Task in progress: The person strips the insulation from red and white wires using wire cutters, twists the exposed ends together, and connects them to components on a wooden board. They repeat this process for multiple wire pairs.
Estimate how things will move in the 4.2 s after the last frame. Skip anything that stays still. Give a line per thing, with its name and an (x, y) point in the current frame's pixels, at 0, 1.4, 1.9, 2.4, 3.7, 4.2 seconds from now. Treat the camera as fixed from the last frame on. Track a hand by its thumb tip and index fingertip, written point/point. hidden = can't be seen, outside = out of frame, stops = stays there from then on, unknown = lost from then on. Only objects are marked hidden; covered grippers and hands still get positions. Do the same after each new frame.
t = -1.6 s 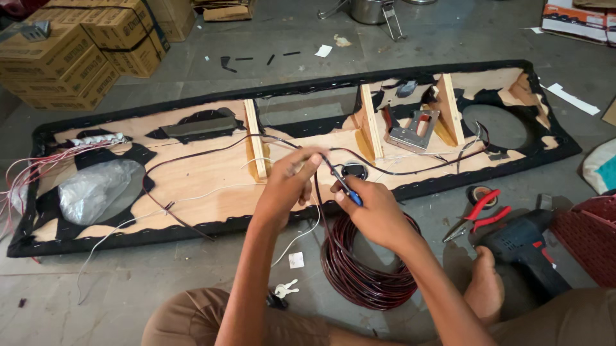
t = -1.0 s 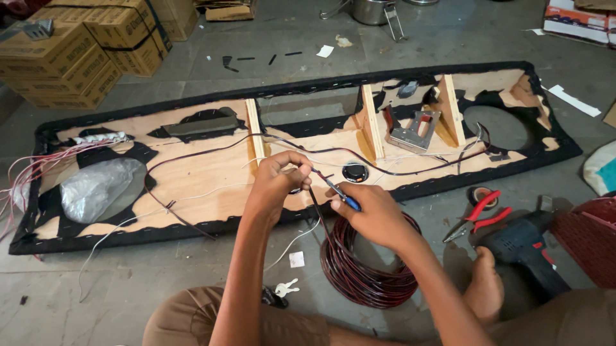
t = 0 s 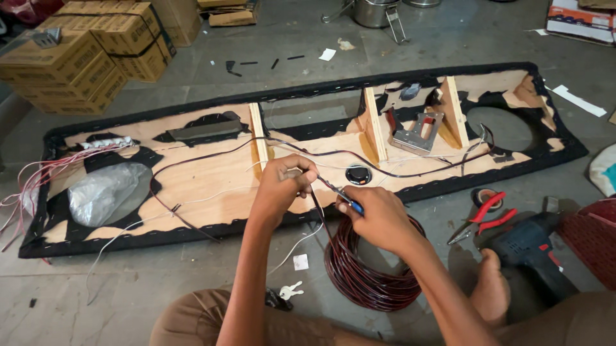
blue-handled wire cutters: (345, 198) (348, 193) (343, 192) (344, 192) (365, 185) (381, 173)
left hand: (314, 174)/(315, 176) (318, 173)/(319, 174) (319, 174)/(320, 173) (322, 174)/(323, 173) (308, 168)/(306, 166) (343, 184)/(341, 166)
right hand: (341, 206)/(344, 203) (344, 197)/(351, 191) (338, 198)/(335, 183) (350, 201)/(352, 193) (365, 193)/(359, 176) (367, 168)/(362, 172)

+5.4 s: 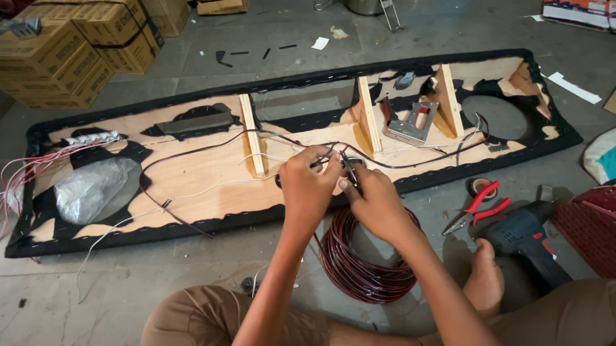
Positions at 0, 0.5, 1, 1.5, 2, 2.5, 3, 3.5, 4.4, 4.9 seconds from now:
blue-handled wire cutters: (350, 173) (356, 174) (374, 179) (401, 149) (368, 168) (365, 167) (374, 186) (401, 174) (357, 176) (376, 191)
left hand: (335, 153)/(332, 152) (337, 158)/(333, 163) (359, 171)/(351, 179) (367, 175)/(358, 171) (345, 158)/(344, 153) (350, 162)/(349, 158) (355, 182)/(332, 180) (328, 163)/(333, 157) (341, 152)/(336, 152) (371, 180)/(346, 188)
right hand: (341, 181)/(349, 173) (348, 179)/(360, 180) (359, 189)/(354, 185) (388, 152)/(388, 142) (361, 175)/(358, 162) (363, 181)/(368, 171) (359, 198)/(365, 196) (389, 157)/(386, 155) (346, 187)/(343, 180) (358, 203)/(363, 191)

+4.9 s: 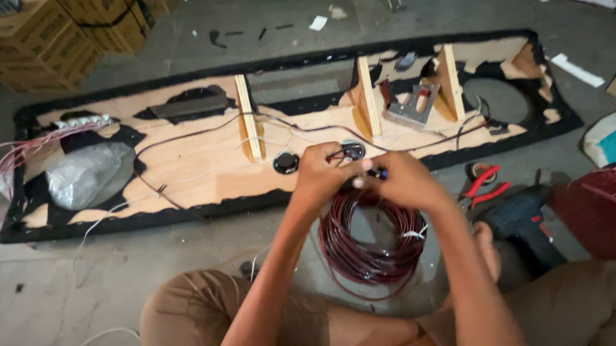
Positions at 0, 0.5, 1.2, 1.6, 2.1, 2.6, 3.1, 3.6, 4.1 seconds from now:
blue-handled wire cutters: (376, 173) (350, 156) (396, 167) (379, 155) (378, 147) (363, 151) (371, 151) (357, 156) (360, 155)
thin white wire: (292, 220) (292, 220) (292, 220) (292, 220) (359, 192) (335, 189) (355, 191) stops
left hand: (372, 161)/(346, 169) (340, 146)/(331, 157) (292, 157)/(275, 159) (330, 174)/(327, 159) (323, 141)/(313, 152) (319, 141)/(317, 133) (345, 153)/(343, 155) (335, 159)/(336, 158) (344, 163)/(337, 155)
right hand: (358, 185)/(363, 173) (356, 177)/(342, 162) (390, 153)/(392, 141) (365, 152)/(364, 142) (362, 149)/(362, 138) (349, 149)/(345, 146) (349, 154)/(350, 145) (342, 161)/(356, 119) (345, 162)/(362, 118)

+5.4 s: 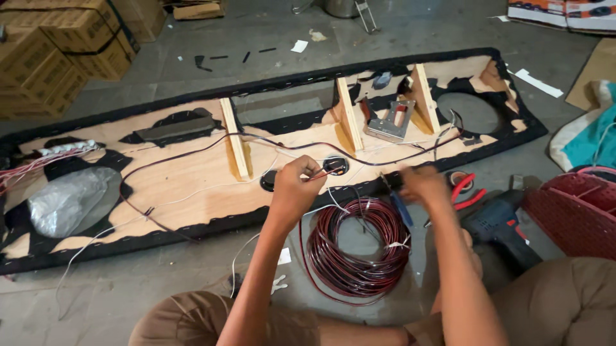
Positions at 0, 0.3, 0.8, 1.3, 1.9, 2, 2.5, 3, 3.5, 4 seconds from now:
blue-handled wire cutters: (398, 202) (398, 202) (398, 202) (398, 202) (386, 185) (389, 185) (346, 166) (342, 168) (339, 168) (344, 166)
red-handled pliers: (462, 197) (466, 190) (407, 165) hidden hidden hidden hidden hidden hidden hidden
thin white wire: (334, 203) (333, 203) (334, 216) (270, 232) (335, 202) (334, 202) (336, 206) (336, 206) (323, 207) (321, 208)
left hand: (324, 175)/(318, 174) (325, 177)/(319, 177) (320, 197)/(314, 208) (308, 222)/(297, 223) (323, 178)/(324, 181) (322, 173)/(322, 180) (329, 178)/(328, 179) (332, 180)/(323, 181) stops
right hand: (403, 170)/(410, 187) (433, 197)/(453, 184) (410, 163)/(431, 161) (280, 200)/(268, 171) (380, 193)/(400, 194) (383, 192)/(399, 190) (329, 182)/(332, 176) (332, 182)/(334, 172) (331, 178)/(333, 166) (329, 176)/(335, 162)

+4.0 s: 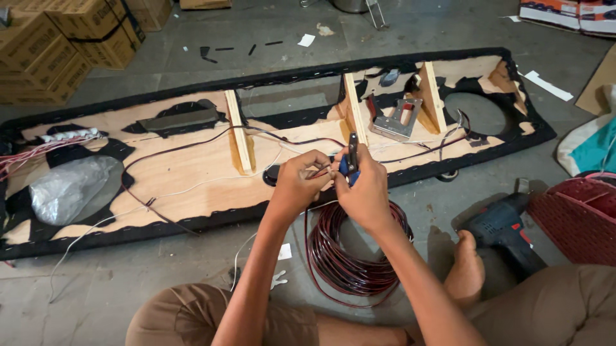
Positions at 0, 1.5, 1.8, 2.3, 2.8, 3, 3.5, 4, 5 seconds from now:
blue-handled wire cutters: (351, 161) (345, 173) (346, 170) (362, 158) (354, 160) (347, 163) (355, 163) (339, 164) (336, 172)
thin white wire: (325, 203) (334, 208) (334, 210) (333, 199) (337, 201) (333, 205) (331, 196) (315, 201) (313, 208)
left hand: (334, 173)/(328, 171) (331, 176)/(326, 181) (332, 174)/(333, 174) (313, 161)/(315, 165) (327, 162)/(330, 168) (325, 164)/(325, 171) (311, 158)/(319, 162) (299, 158)/(310, 164) (318, 159)/(320, 158)
right hand: (335, 170)/(342, 155) (333, 180)/(335, 162) (333, 177)/(342, 155) (341, 162)/(347, 149) (335, 163)/(338, 162) (331, 163)/(334, 165) (340, 159)/(338, 161) (326, 170)/(328, 171) (331, 182)/(337, 179)

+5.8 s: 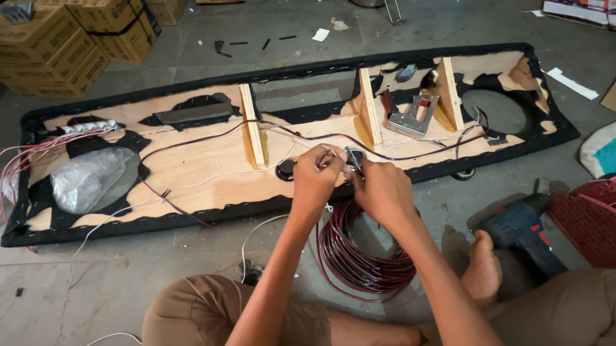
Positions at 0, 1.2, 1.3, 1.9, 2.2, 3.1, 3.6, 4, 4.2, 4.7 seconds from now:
blue-handled wire cutters: (356, 165) (386, 155) (377, 156) (360, 171) (362, 170) (394, 165) (360, 162) (360, 162) (360, 162) (390, 161)
thin white wire: (328, 207) (330, 201) (330, 201) (323, 200) (324, 200) (285, 214) stops
left hand: (343, 156)/(345, 157) (329, 145)/(340, 148) (333, 149)/(336, 146) (342, 158)/(349, 166) (341, 157)/(347, 166) (345, 159)/(334, 159) (332, 141)/(340, 147) (343, 147)/(343, 140) (347, 149)/(344, 141) (340, 143)/(338, 144)
right hand: (350, 175)/(363, 175) (375, 167)/(372, 144) (368, 169)/(363, 147) (355, 183)/(350, 165) (355, 180)/(363, 177) (382, 166)/(379, 155) (352, 179)/(344, 163) (355, 176)/(350, 162) (354, 174)/(352, 162) (384, 173)/(388, 166)

